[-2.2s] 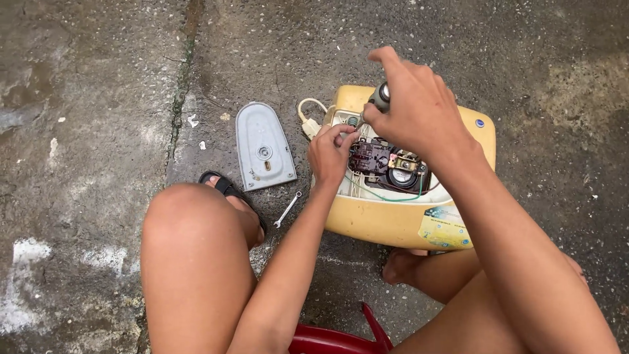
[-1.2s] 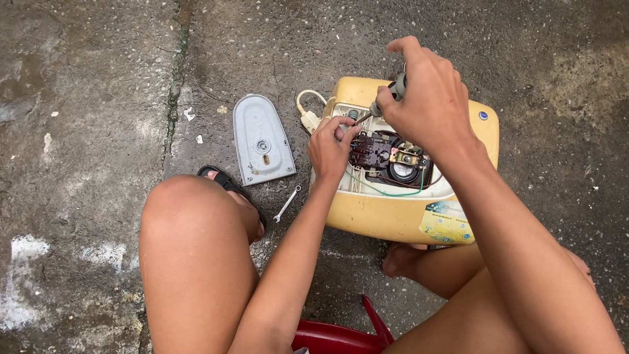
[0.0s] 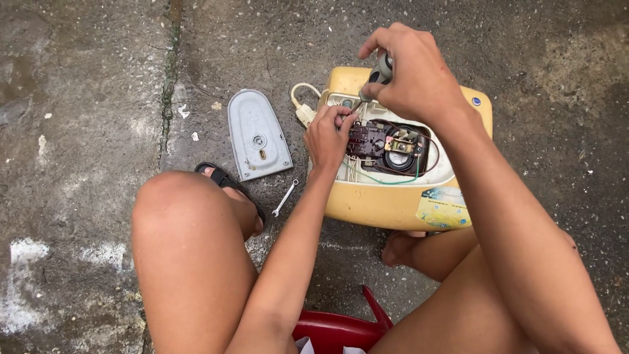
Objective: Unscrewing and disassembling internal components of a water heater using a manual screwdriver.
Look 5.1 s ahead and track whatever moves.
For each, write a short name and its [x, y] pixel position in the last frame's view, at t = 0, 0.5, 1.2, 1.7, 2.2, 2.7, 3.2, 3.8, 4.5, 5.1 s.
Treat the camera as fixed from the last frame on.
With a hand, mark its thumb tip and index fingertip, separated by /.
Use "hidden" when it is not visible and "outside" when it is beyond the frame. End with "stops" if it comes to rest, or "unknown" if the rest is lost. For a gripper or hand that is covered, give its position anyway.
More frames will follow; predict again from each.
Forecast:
gray and black handled screwdriver: [372, 85] [366, 94] [370, 93] [369, 83] [364, 90] [364, 96] [364, 94] [365, 95] [359, 105] [366, 86]
right hand: [363, 94]/[363, 61] [359, 43]/[386, 18] [350, 52]/[398, 48] [355, 95]/[369, 44] [372, 109]/[356, 51] [370, 58]/[391, 50] [358, 54]/[391, 49] [377, 93]/[362, 50] [366, 88]/[381, 52] [365, 77]/[373, 61]

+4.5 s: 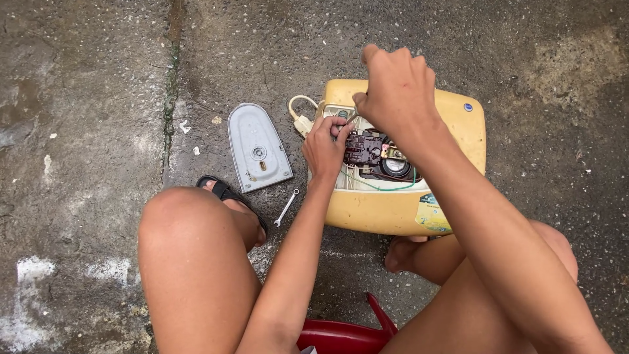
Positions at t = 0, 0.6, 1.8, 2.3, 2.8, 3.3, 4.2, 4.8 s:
gray and black handled screwdriver: [355, 115] [360, 97] [352, 118] [355, 89] [356, 104] [359, 105] [361, 94] [364, 96]
right hand: [360, 98]/[373, 64] [359, 88]/[365, 73] [343, 56]/[384, 67] [328, 95]/[351, 68] [356, 66]/[380, 69] [345, 69]/[386, 73] [359, 99]/[359, 68] [371, 101]/[361, 73]

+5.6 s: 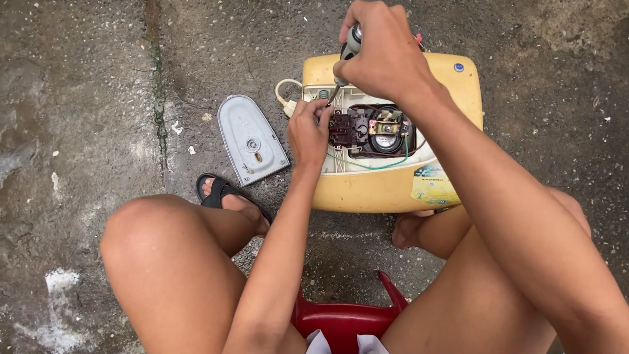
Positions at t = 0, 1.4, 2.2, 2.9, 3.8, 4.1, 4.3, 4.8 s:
gray and black handled screwdriver: [345, 64] hidden [322, 68] [324, 71] [328, 81] [326, 70] [330, 78] hidden
right hand: [349, 72]/[346, 45] [324, 49]/[349, 36] [325, 68]/[308, 17] [290, 82]/[308, 24] [323, 65]/[327, 39] [308, 75]/[315, 33] [323, 67]/[329, 34] [308, 61]/[328, 29]

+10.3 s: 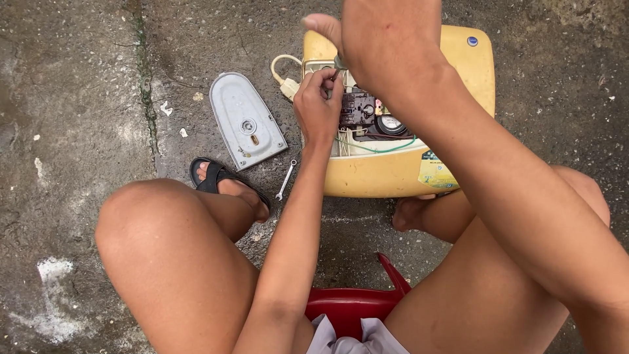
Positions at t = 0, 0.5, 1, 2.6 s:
gray and black handled screwdriver: hidden hidden [337, 53] [360, 65]
left hand: [339, 77]/[336, 73] [340, 79]/[336, 72] [340, 80]/[335, 74] [337, 91]/[325, 79]

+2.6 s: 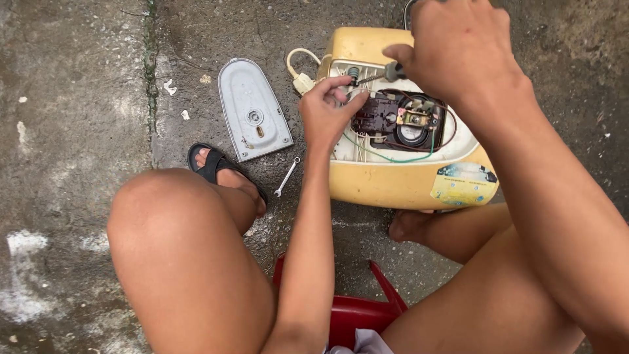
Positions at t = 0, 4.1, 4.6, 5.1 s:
gray and black handled screwdriver: [395, 71] hidden [496, 71] [411, 65]
left hand: [364, 94]/[353, 81] [322, 112]/[323, 105] [321, 111]/[322, 105] [346, 88]/[345, 79]

